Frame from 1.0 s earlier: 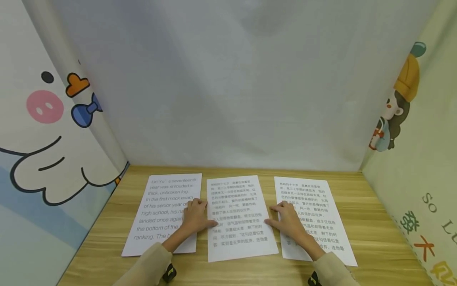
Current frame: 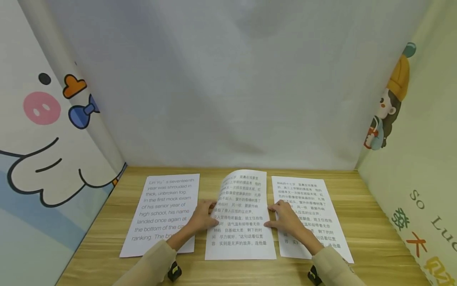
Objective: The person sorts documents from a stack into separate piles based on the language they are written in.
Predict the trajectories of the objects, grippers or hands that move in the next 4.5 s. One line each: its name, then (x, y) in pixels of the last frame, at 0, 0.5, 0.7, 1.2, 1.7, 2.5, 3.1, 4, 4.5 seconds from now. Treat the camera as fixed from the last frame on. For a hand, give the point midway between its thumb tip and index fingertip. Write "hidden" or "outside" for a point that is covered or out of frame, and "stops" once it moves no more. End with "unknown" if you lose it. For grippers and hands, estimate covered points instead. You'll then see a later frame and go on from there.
white sheet with Chinese text: (241, 214) (239, 216) (240, 217) (239, 216) (239, 213) (239, 215) (245, 213) (266, 212) (285, 213)
left hand: (216, 209) (207, 205) (208, 207) (209, 209) (207, 207) (207, 201) (212, 201) (232, 204) (248, 203)
right hand: (262, 212) (262, 212) (262, 212) (263, 211) (263, 207) (261, 203) (268, 203) (290, 206) (308, 210)

